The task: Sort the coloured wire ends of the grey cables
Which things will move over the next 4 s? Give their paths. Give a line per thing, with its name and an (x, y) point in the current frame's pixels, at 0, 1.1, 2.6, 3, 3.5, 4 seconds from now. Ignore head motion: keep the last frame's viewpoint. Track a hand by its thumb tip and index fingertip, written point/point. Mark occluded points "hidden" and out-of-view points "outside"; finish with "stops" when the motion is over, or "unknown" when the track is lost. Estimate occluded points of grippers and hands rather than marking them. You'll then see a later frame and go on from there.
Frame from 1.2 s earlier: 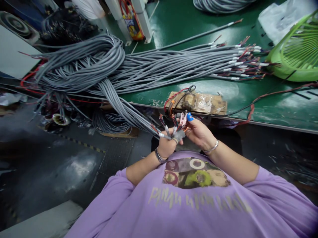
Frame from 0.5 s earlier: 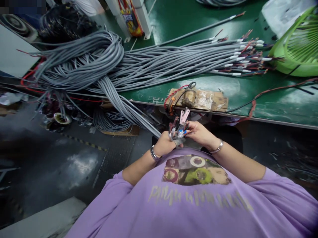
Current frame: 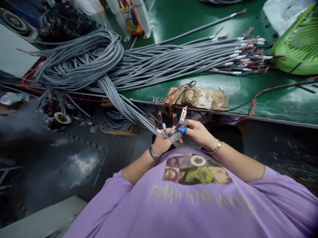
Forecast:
left hand: (183, 134)/(181, 141) (175, 130)/(176, 139) (185, 130)/(181, 137) (178, 132)/(177, 139) (181, 126)/(180, 136) (181, 129)/(180, 140)

